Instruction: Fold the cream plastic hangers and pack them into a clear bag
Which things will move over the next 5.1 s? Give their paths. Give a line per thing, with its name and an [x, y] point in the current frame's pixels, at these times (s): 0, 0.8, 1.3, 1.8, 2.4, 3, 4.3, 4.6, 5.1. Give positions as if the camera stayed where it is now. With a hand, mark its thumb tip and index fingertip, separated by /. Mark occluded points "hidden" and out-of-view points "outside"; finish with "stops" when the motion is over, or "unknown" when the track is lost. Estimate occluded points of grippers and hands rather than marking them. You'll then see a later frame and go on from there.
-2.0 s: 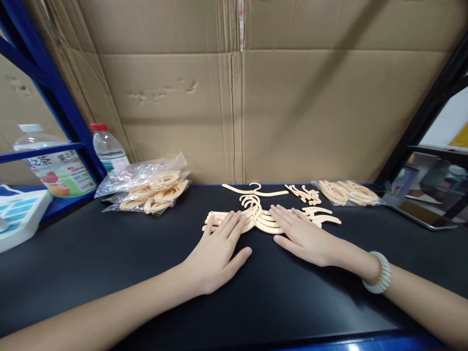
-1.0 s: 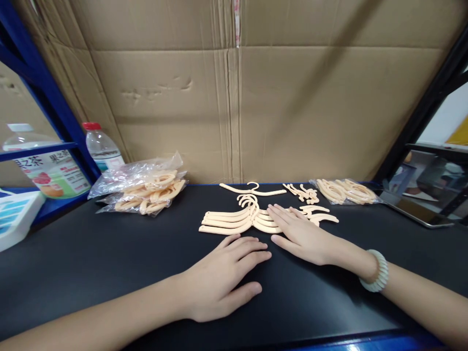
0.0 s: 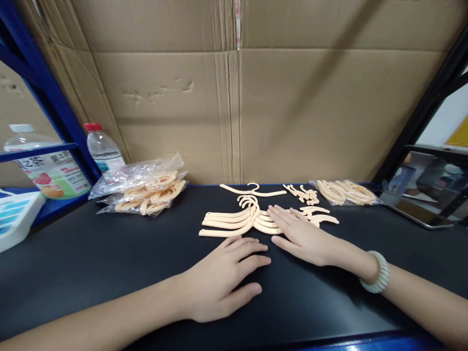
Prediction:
cream plastic hanger: [253, 192] [253, 192] [253, 192] [252, 192] [270, 169] [248, 201] [254, 204] [252, 203] [250, 204]
cream hanger end piece: hidden hidden hidden hidden hidden [305, 195] [311, 181] [292, 190] [296, 182]
left hand: [259, 291]/[276, 266] [258, 290]/[277, 266] [256, 292]/[276, 268] [256, 291]/[273, 265] [229, 231]/[244, 224] [226, 221]/[234, 215] [231, 225]/[240, 220] [228, 222]/[233, 220] [227, 221]/[233, 220]
right hand: [272, 239]/[266, 212] [278, 221]/[269, 204] [289, 196]/[281, 191] [280, 195]/[279, 198] [298, 191]/[303, 192] [283, 215]/[286, 217] [317, 178]/[317, 181] [302, 189]/[304, 191] [298, 198]/[296, 193]

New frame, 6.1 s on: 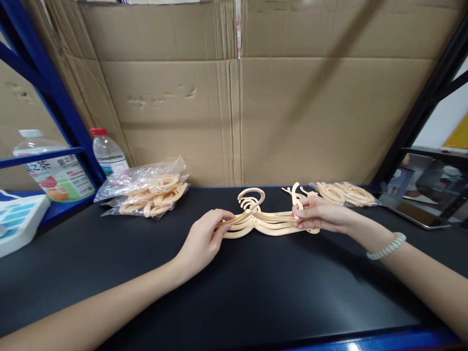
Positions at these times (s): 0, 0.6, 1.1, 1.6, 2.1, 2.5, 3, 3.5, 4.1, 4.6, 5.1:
cream plastic hanger: [252, 211] [246, 202] [239, 198] [254, 223] [255, 233] [254, 231] [258, 227] stops
cream hanger end piece: [296, 199] [302, 192] [309, 191] [320, 221] [318, 228] [319, 239] [328, 220] [328, 218] [323, 224] stops
bunch of cream hanger end pieces: [301, 195] [301, 195] [301, 195] [301, 195] [301, 195] [301, 195] [301, 195] [301, 195] [298, 195] [290, 192] [285, 189]
left hand: [228, 224]/[234, 221] [229, 221]/[234, 221] [229, 218]/[230, 215] [228, 232]/[227, 234] [229, 245]/[231, 250] [230, 239]/[228, 244] [224, 236]/[231, 241] [224, 238]/[233, 239] [247, 254]/[256, 227] stops
right hand: [294, 216]/[300, 215] [290, 212]/[298, 209] [303, 187]/[296, 190] [314, 213]/[309, 210] [315, 230]/[316, 228] [290, 232]/[279, 209] [283, 233]/[273, 212] [283, 228]/[272, 211] [304, 192]/[307, 189] [289, 193]/[293, 194] [295, 190]/[283, 189]

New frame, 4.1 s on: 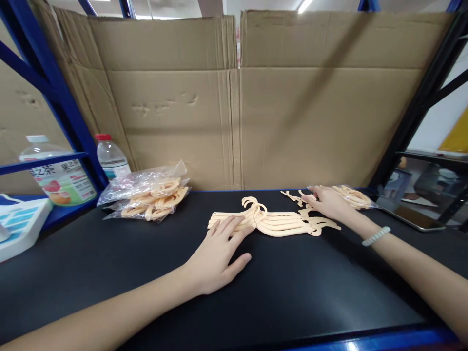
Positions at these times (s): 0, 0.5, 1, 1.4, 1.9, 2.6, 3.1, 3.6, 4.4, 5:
cream plastic hanger: [258, 226] [258, 226] [258, 226] [258, 226] [261, 220] [265, 217] stops
cream plastic hanger: [257, 221] [257, 221] [257, 221] [257, 222] [260, 216] [264, 212] stops
cream plastic hanger: [257, 217] [257, 217] [257, 217] [257, 218] [260, 212] [263, 208] stops
cream plastic hanger: [257, 214] [257, 214] [257, 214] [257, 214] [259, 208] [262, 204] stops
cream plastic hanger: [257, 209] [257, 209] [257, 209] [256, 209] [259, 204] [262, 200] stops
bunch of cream hanger end pieces: [297, 198] [289, 195] [284, 192] [288, 193] stops
left hand: [247, 256]/[256, 230] [247, 256]/[254, 231] [248, 256]/[254, 232] [247, 253]/[251, 239] [246, 252]/[251, 238] [246, 254]/[253, 238] [246, 252]/[254, 238] [245, 253]/[253, 238] [245, 253]/[253, 238] [242, 252]/[249, 236]
right hand: [303, 195]/[306, 192] [288, 196]/[292, 197] [294, 193]/[283, 192] [278, 219]/[272, 200] [272, 227]/[267, 209] [277, 223]/[270, 206] stops

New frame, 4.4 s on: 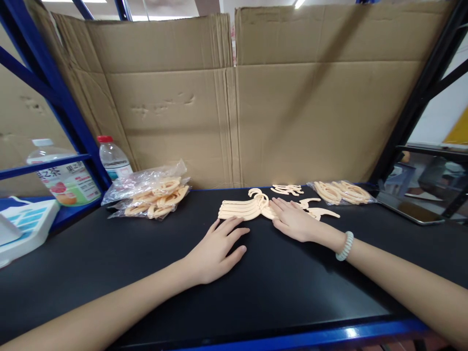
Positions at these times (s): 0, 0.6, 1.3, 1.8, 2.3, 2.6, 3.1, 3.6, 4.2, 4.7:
cream plastic hanger: [261, 214] [261, 214] [261, 214] [261, 214] [261, 214] [261, 214] [261, 214] [261, 214] [261, 205] [269, 199]
cream hanger end piece: [324, 213] [324, 213] [324, 213] [324, 213] [324, 213] [324, 213] [324, 213] [324, 213] [315, 203] hidden
cream hanger end piece: hidden hidden hidden [287, 187] [288, 188] [279, 181] [231, 224] [217, 215] [210, 213] [206, 206]
left hand: [243, 248]/[251, 233] [240, 247]/[248, 231] [236, 241]/[243, 227] [235, 242]/[242, 230] [237, 242]/[244, 229] [239, 237]/[247, 225] [247, 231]/[249, 214] [232, 215]/[231, 223] [233, 220]/[229, 222] [225, 212]/[219, 214]

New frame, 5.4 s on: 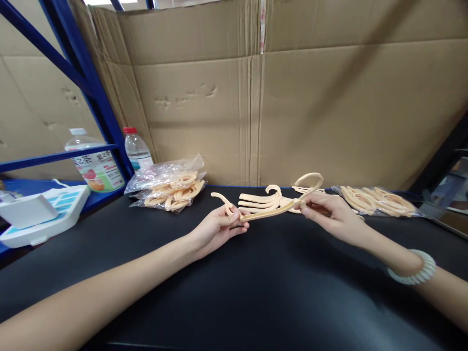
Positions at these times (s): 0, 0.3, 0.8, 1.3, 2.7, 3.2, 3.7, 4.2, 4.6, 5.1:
cream plastic hanger: [300, 200] [299, 201] [296, 207] [292, 198] [292, 229] [291, 226] [288, 223] stops
cream hanger end piece: hidden hidden hidden [367, 225] [369, 229] [373, 234] [368, 230] [368, 228] stops
cream hanger end piece: [227, 204] [226, 205] [223, 205] [215, 208] [220, 229] [220, 228] [220, 227] [219, 228] [219, 226] [220, 223]
left hand: [244, 214]/[237, 214] [241, 216]/[235, 214] [240, 222]/[229, 214] [242, 217]/[229, 217] [267, 283]/[278, 253] [268, 282]/[277, 251] stops
right hand: [301, 207]/[302, 215] [302, 207]/[297, 211] [300, 213]/[295, 215] [297, 207]/[295, 210] [291, 240]/[288, 210] [286, 232]/[286, 209] [287, 230]/[282, 209] [297, 224]/[300, 229] stops

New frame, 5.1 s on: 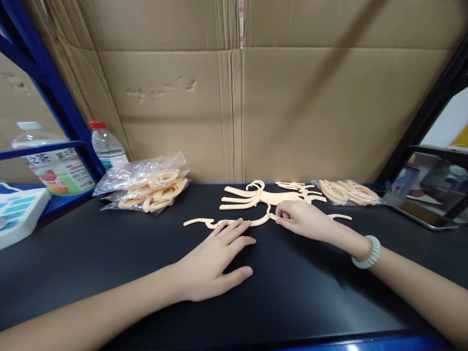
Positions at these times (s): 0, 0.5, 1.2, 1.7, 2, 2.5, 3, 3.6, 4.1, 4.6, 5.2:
cream plastic hanger: [260, 199] [260, 199] [260, 199] [260, 199] [260, 199] [260, 199] [260, 199] [260, 199] [260, 200] [265, 183] [269, 186]
cream hanger end piece: hidden hidden hidden hidden [302, 185] [300, 185] [294, 176] [223, 219] [217, 215] [190, 194] [199, 196]
left hand: [249, 271]/[256, 244] [250, 277]/[265, 259] [247, 275]/[266, 258] [248, 274]/[267, 258] [248, 275]/[266, 257] [248, 276]/[265, 258] [248, 277]/[266, 260] [241, 223]/[238, 230] [241, 224]/[230, 229] [211, 196]/[207, 199] [216, 204]/[208, 206]
right hand: [278, 218]/[280, 222] [323, 172]/[317, 172] [317, 187]/[308, 184] [320, 188]/[306, 183] [324, 190]/[310, 191] [315, 194]/[298, 189] [318, 190]/[299, 182] [258, 239]/[241, 233] [283, 206]/[281, 206] [284, 199]/[284, 195] [286, 196]/[283, 194]

